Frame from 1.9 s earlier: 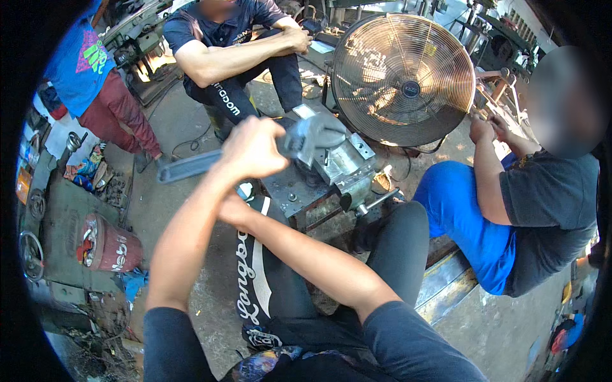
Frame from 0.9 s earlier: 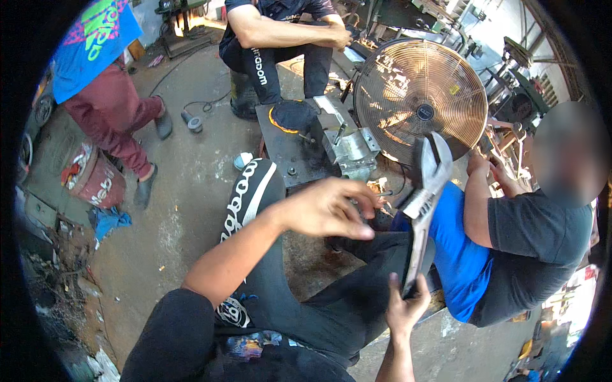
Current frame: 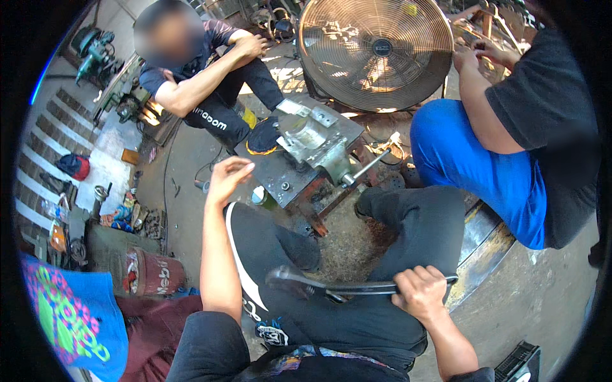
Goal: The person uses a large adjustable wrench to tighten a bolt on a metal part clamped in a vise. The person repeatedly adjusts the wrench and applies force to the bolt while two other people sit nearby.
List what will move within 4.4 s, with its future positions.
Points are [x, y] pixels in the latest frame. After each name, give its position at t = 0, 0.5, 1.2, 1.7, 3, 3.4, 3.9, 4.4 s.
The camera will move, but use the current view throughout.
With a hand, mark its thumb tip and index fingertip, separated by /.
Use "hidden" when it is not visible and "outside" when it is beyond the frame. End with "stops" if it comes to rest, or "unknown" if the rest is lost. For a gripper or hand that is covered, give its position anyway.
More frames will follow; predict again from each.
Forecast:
large adjustable wrench: [349, 287] [365, 283] [361, 274] [368, 273] [379, 150] [384, 136] [380, 144] [361, 156]
small silver metal piece: [247, 170] [232, 189] [251, 189] [243, 187] hidden hidden hidden hidden
left hand: [252, 166]/[250, 164] [240, 187]/[237, 187] [259, 196]/[253, 192] [246, 201]/[238, 202] [244, 201]/[240, 199] [248, 197]/[246, 194] [294, 92]/[314, 104] [280, 94]/[317, 109]
right hand: [398, 289]/[403, 286] [392, 288]/[397, 281] [384, 271]/[388, 271] [389, 272]/[391, 272] [417, 201]/[434, 196] [434, 184]/[449, 175] [420, 185]/[441, 173] [438, 198]/[411, 193]

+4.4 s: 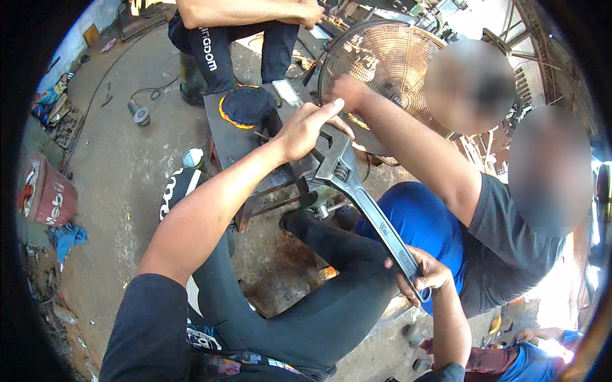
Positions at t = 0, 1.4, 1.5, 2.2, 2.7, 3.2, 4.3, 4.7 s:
large adjustable wrench: [369, 210] [298, 247] [321, 255] [383, 183] [313, 253] [245, 228] [386, 183] [373, 216]
left hand: [340, 101]/[349, 136] [330, 137]/[328, 145] [336, 136]/[331, 145] [340, 117]/[329, 118] [337, 137]/[331, 145] [331, 129]/[322, 149] [355, 142]/[347, 133] [346, 140]/[344, 137]
right hand: [426, 282]/[394, 261] [272, 333]/[277, 331] [296, 335]/[307, 336] [442, 222]/[448, 219] [286, 332]/[280, 317] [170, 297]/[187, 310] [428, 214]/[432, 210] [400, 268]/[408, 260]

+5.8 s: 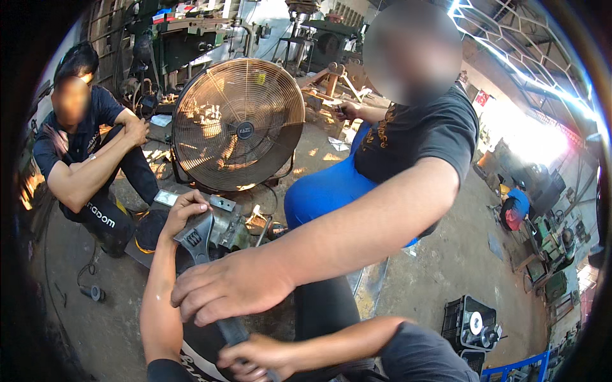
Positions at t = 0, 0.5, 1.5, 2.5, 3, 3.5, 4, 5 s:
large adjustable wrench: [204, 258] [270, 236] [276, 238] [232, 284] [273, 212] [213, 297] [181, 297] [267, 248]
left hand: [203, 205]/[205, 207] [217, 210]/[209, 207] [210, 200]/[210, 204] [207, 205]/[214, 208] [199, 192]/[199, 198] [190, 184]/[201, 195] [186, 195]/[206, 198] [207, 200]/[214, 203]
right hand: [216, 354]/[237, 361] [329, 248]/[331, 226] [330, 256]/[334, 241] [256, 362]/[256, 354] [335, 217]/[336, 208] [208, 369]/[218, 358] [149, 351]/[175, 362] [330, 279]/[332, 267]

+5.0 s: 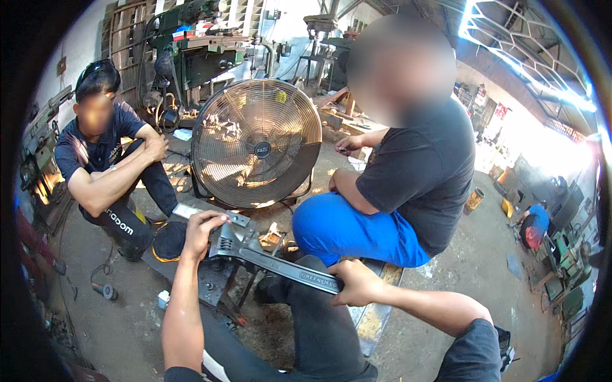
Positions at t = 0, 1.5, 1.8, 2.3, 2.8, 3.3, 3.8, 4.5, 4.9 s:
large adjustable wrench: [274, 265] [189, 294] [188, 295] [176, 291] [160, 269] [172, 285] [246, 294] [266, 288] [224, 305]
left hand: [221, 217]/[228, 220] [125, 324]/[146, 319] [152, 363]/[161, 362] [121, 348]/[130, 355] [100, 298]/[102, 310] [159, 335]/[166, 338] [277, 366]/[273, 370] [213, 209]/[227, 221] [224, 210]/[230, 228]
right hand: [335, 298]/[337, 287] [160, 335]/[168, 331] [181, 360]/[195, 348] [203, 256]/[190, 244] [197, 250]/[191, 236] [206, 254]/[189, 244] [268, 331]/[260, 336] [293, 326]/[290, 326] [218, 348]/[220, 350]

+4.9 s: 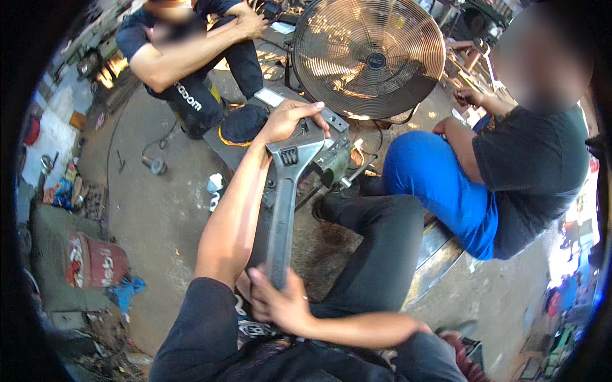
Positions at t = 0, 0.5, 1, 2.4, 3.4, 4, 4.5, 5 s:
large adjustable wrench: [283, 215] [347, 207] [326, 223] [258, 208] [337, 218] [343, 214] [290, 216] [232, 188]
left hand: [323, 105]/[321, 128] [311, 101]/[330, 123] [323, 114]/[329, 125] [305, 111]/[308, 124] [312, 113]/[318, 122] [314, 116]/[320, 124] [299, 98]/[305, 101] [154, 229]/[165, 242]
right hand: [255, 264]/[256, 266] [336, 286]/[339, 283] [316, 292]/[322, 286] [219, 261]/[229, 260] [357, 289]/[370, 269] [365, 280]/[377, 254] [263, 269]/[269, 262] [186, 233]/[199, 221]

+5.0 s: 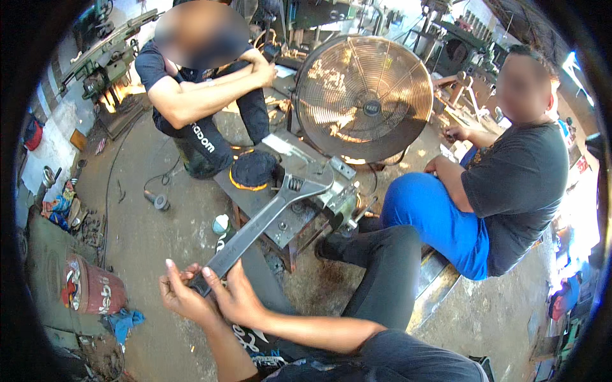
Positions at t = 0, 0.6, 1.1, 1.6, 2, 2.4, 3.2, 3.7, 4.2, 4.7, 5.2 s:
large adjustable wrench: [252, 229] [242, 199] [236, 170] [264, 257] [317, 258] [317, 257] [335, 253] [282, 242] [331, 257] [378, 221] [304, 247]
left hand: [173, 263]/[183, 277] [150, 217]/[155, 222] [168, 167]/[163, 174] [217, 295]/[219, 310] [348, 321]/[329, 324] [299, 352]/[302, 339] [331, 159]/[324, 177] [331, 160]/[328, 173] [335, 182]/[333, 180] [336, 171]/[332, 169] [324, 154]/[329, 164]
right hand: [210, 269]/[221, 258] [291, 197]/[284, 163] [289, 177]/[293, 157] [308, 200]/[287, 187] [343, 214]/[354, 179] [317, 288]/[304, 301] [344, 291]/[339, 304] [271, 270]/[258, 283] [338, 289]/[337, 316] [409, 246]/[410, 258] [298, 292]/[291, 311]

